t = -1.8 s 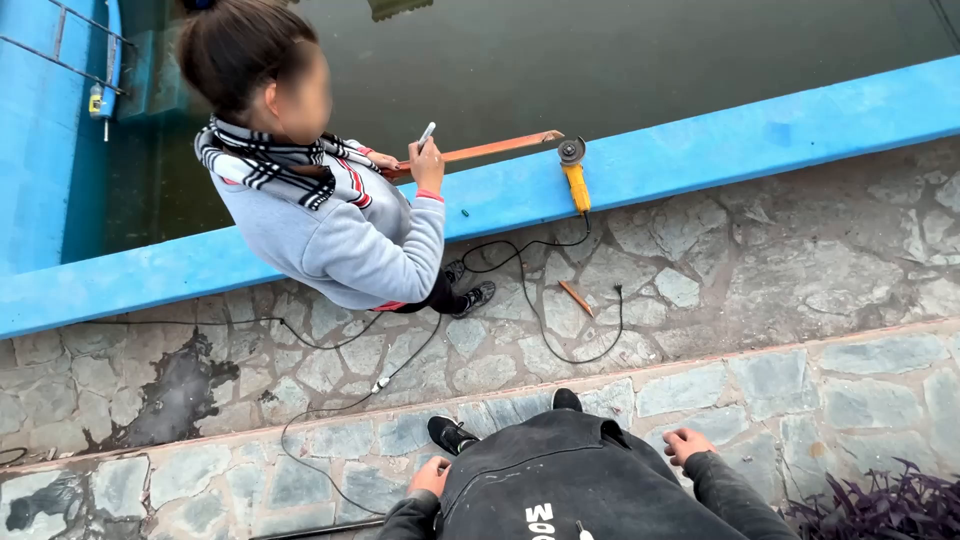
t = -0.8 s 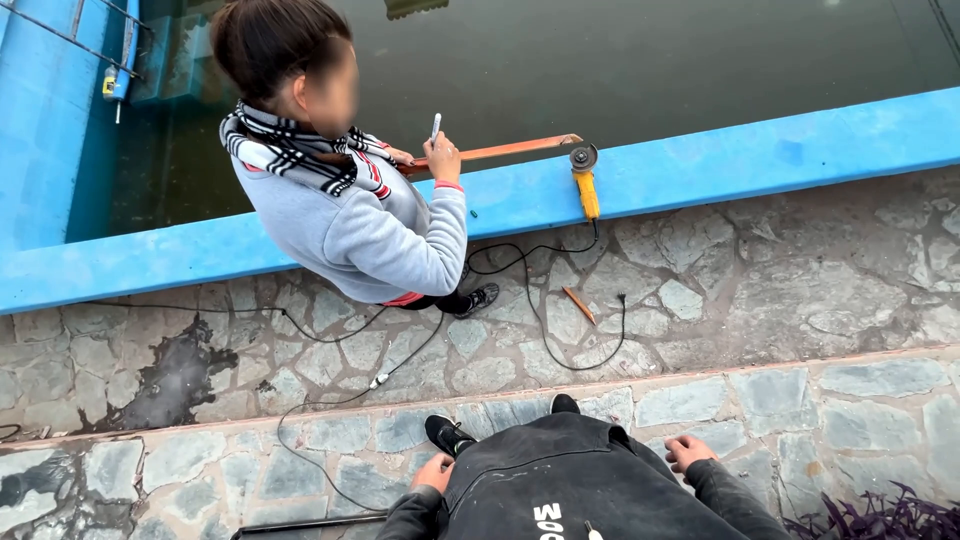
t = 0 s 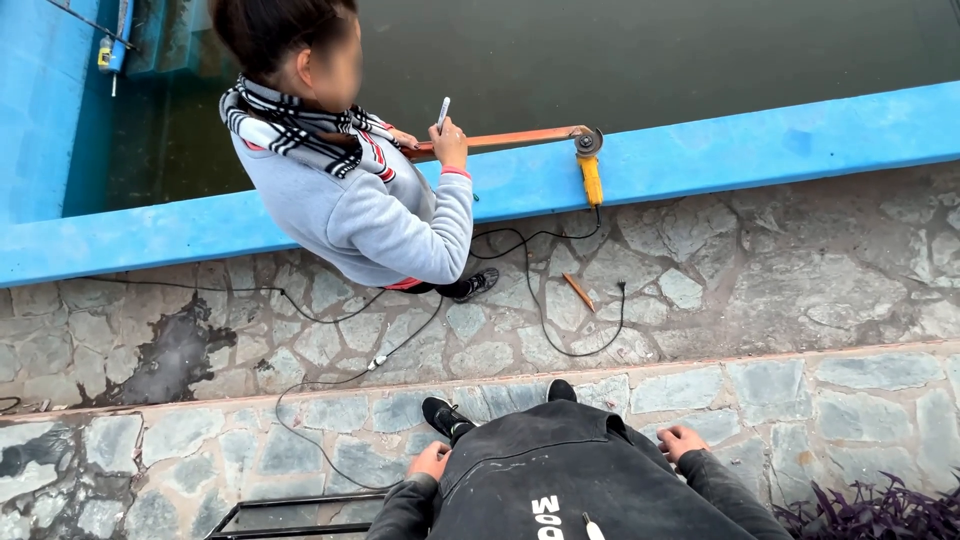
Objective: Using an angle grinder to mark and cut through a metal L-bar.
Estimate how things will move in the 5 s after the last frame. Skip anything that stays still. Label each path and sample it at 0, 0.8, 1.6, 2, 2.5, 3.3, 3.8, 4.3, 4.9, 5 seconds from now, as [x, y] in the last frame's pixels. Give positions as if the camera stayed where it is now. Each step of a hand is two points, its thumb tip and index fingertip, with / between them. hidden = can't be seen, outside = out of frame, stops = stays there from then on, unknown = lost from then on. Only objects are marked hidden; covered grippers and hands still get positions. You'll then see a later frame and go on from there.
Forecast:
left hand: [454, 451]/[448, 454] [456, 450]/[450, 453] [456, 452]/[451, 454] [456, 451]/[452, 453] [457, 450]/[451, 451] [446, 459]/[441, 458] [447, 454]/[444, 454] [429, 447]/[427, 448] [448, 425]/[444, 425] [451, 419]/[447, 421]
right hand: [659, 429]/[660, 435] [662, 429]/[663, 436] [662, 428]/[662, 434] [660, 429]/[662, 437] [660, 429]/[662, 438] [657, 446]/[660, 452] [670, 452]/[678, 455] [650, 481]/[660, 488] [671, 460]/[679, 462] [675, 450]/[676, 454]

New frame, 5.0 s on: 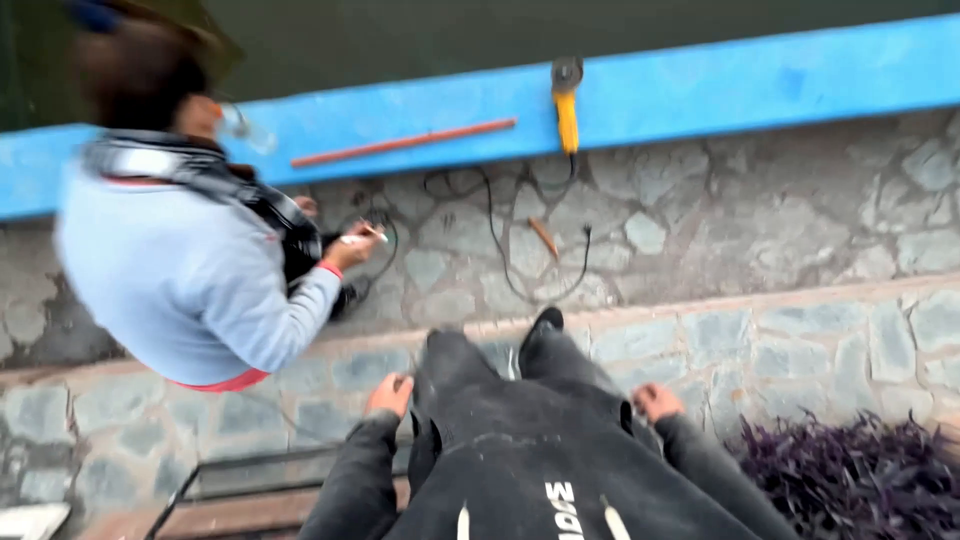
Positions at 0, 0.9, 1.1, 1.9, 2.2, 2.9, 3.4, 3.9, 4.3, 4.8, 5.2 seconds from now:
white extension cord socket: [328, 308] [328, 308] [328, 308] [362, 291] [398, 281] [444, 254] [471, 257] [483, 211] [463, 208] [447, 216] [438, 205]
black grinder power plug: [586, 231] [586, 231] [586, 231] [586, 231] [586, 231] [586, 231] [605, 212] [499, 220] [483, 217] [465, 218] [463, 214]
white plug with thin black cable: hidden hidden [312, 286] [363, 271] [379, 267] [382, 284] hidden hidden hidden hidden hidden
left hand: [409, 378]/[406, 378] [391, 314]/[388, 319] [394, 337]/[391, 343] [360, 309]/[357, 305] [408, 297]/[400, 302] [453, 270]/[448, 255] [467, 273]/[459, 270] [482, 212]/[486, 206] [460, 204]/[466, 198] [438, 206]/[442, 200] [424, 186]/[431, 181]
right hand: [636, 393]/[635, 395] [566, 286]/[570, 288] [547, 257]/[554, 259] [411, 266]/[409, 263] [409, 297]/[409, 290] [465, 268]/[469, 254] [601, 215]/[608, 212] [502, 222]/[499, 222] [486, 211]/[486, 219] [460, 204]/[466, 212] [455, 196]/[460, 204]

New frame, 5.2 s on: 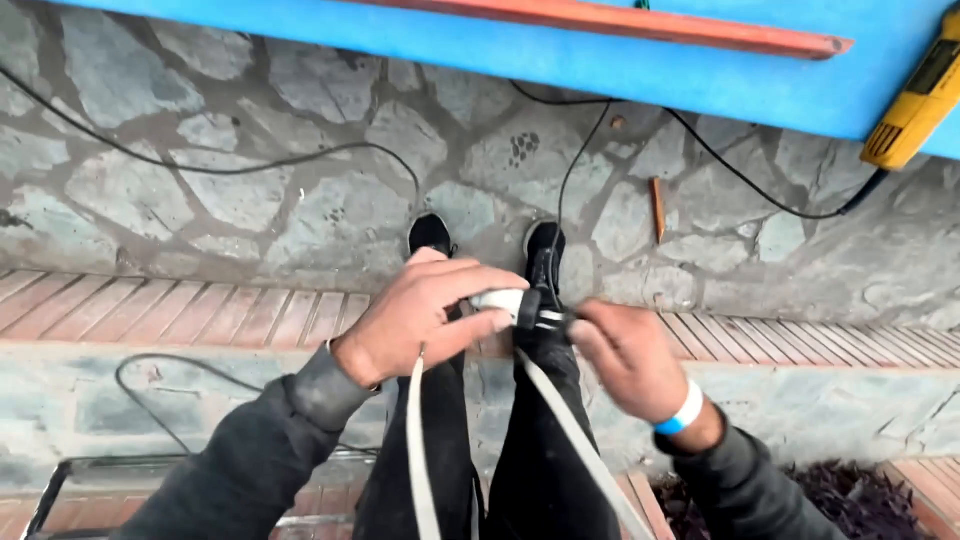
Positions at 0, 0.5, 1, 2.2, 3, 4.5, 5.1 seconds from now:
yellow angle grinder: [918, 90] [918, 90] [918, 90] [741, 415] [769, 403] [670, 311] [679, 275]
long red-orange bar: [570, 15] [570, 15] [570, 15] [672, 107] [670, 113] [656, 174] [655, 175]
white extension cord socket: [507, 306] [525, 319] [486, 274] [599, 231] stops
black grinder power plug: [558, 321] [568, 330] hidden [610, 224] stops
left hand: [507, 325]/[526, 284] [565, 345]/[568, 305] [514, 276]/[521, 257] [635, 88]/[661, 88] [624, 131]/[687, 90] [638, 140]/[695, 82] [643, 135]/[686, 82]
right hand: [574, 323]/[578, 342] [590, 338]/[610, 357] [732, 213]/[752, 183] [646, 425]/[643, 404] [646, 428]/[618, 385] [579, 325]/[559, 295] [594, 284]/[572, 255]

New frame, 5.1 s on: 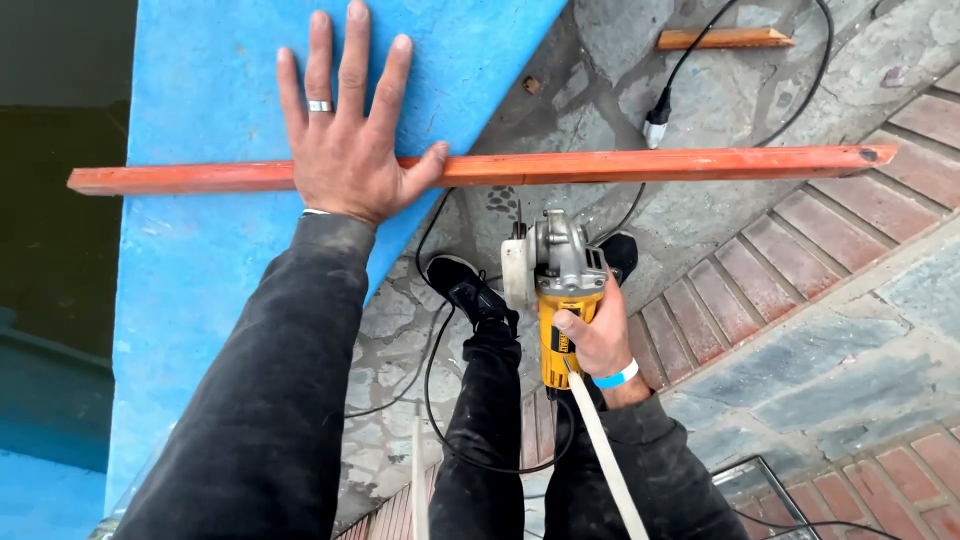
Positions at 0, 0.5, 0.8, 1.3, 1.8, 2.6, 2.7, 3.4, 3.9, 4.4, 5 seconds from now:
yellow angle grinder: [567, 300] [565, 296] [565, 294] [564, 296] [561, 291] [563, 294] [562, 297] [564, 294] [563, 290] [565, 270] [562, 286]
left hand: [452, 129]/[408, 37] [451, 130]/[409, 40] [452, 133]/[412, 44] [450, 133]/[414, 49] [445, 133]/[409, 51] [449, 135]/[411, 49] [449, 133]/[412, 51] [447, 136]/[414, 55] [452, 140]/[414, 60] stops
right hand: [557, 320]/[563, 265] [556, 312]/[563, 266] [555, 311]/[561, 266] [554, 311]/[562, 266] [556, 307]/[561, 261] [555, 304]/[562, 265] [554, 305]/[563, 269] [555, 304]/[563, 265] [550, 304]/[559, 263] [556, 285]/[564, 245] [549, 300]/[557, 260]

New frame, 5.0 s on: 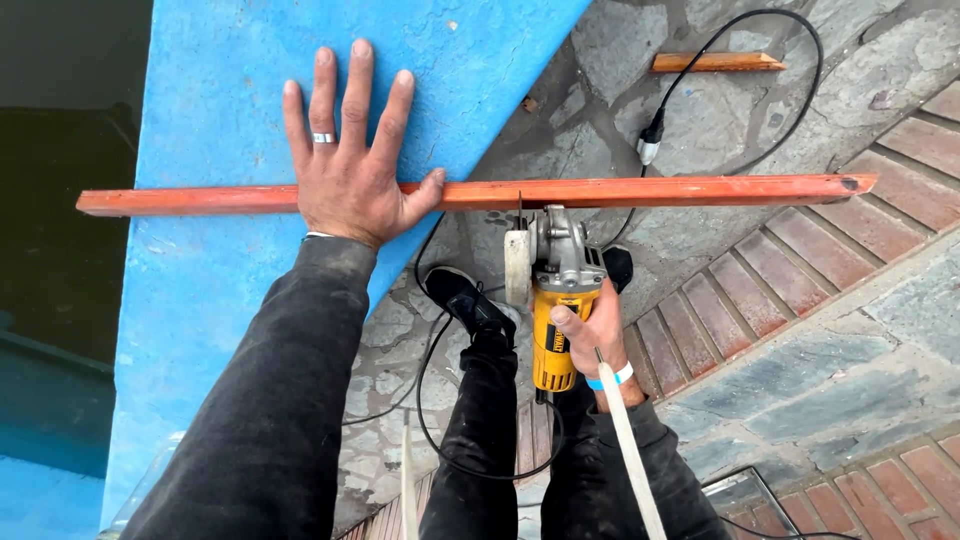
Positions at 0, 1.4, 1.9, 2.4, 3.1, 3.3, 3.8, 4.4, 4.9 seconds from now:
yellow angle grinder: [564, 300] [561, 295] [563, 279] [581, 288] [607, 268] [607, 271] [621, 323] [660, 438] [701, 417]
long red-orange bar: [477, 195] [466, 196] [445, 199] [406, 203] [275, 222] [266, 218] [203, 216] [254, 225] [230, 221]
left hand: [446, 152]/[412, 73] [450, 153]/[419, 71] [446, 152]/[423, 69] [466, 154]/[444, 61] [467, 162]/[441, 80] [469, 160]/[441, 76] [470, 161]/[450, 72] [461, 143]/[429, 47] [472, 219]/[446, 165]
right hand: [551, 316]/[559, 272] [549, 305]/[561, 267] [556, 280]/[558, 255] [593, 270]/[574, 258] [636, 234]/[594, 252] [635, 237]/[593, 250] [658, 301]/[612, 284] [697, 470]/[649, 399] [697, 461]/[674, 372]

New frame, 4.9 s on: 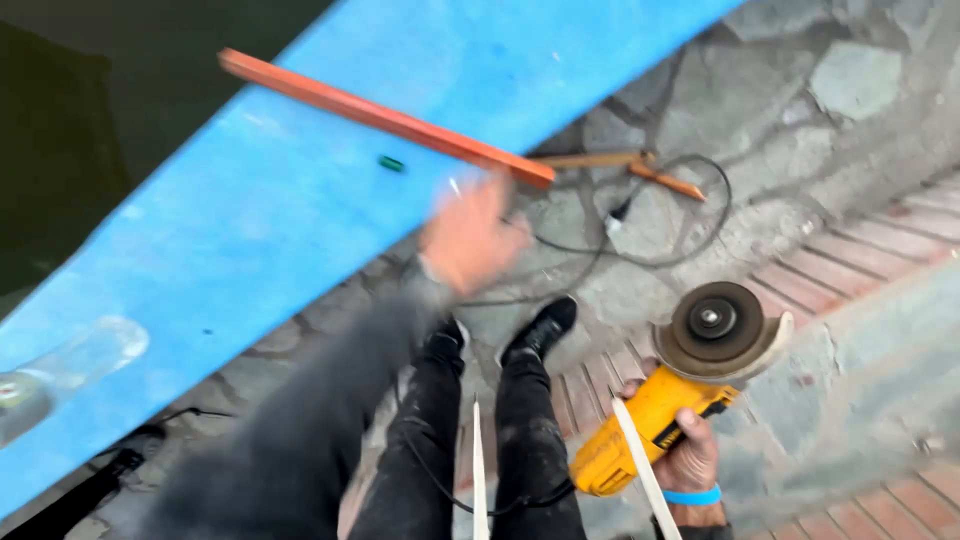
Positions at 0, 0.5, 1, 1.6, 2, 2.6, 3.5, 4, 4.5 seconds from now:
yellow angle grinder: [675, 393] [657, 307] [783, 93] outside outside outside stops
left hand: [519, 220]/[503, 183] [659, 448]/[628, 386] [806, 312]/[743, 233] [616, 525]/[582, 500] [627, 500]/[604, 484] [609, 494]/[591, 480] [570, 493]/[558, 476] stops
right hand: [680, 417]/[651, 362] [651, 333]/[637, 289] [739, 149]/[784, 103] outside outside [775, 125]/[840, 64] [646, 460]/[653, 451] [649, 449]/[650, 440] [641, 436]/[655, 437]

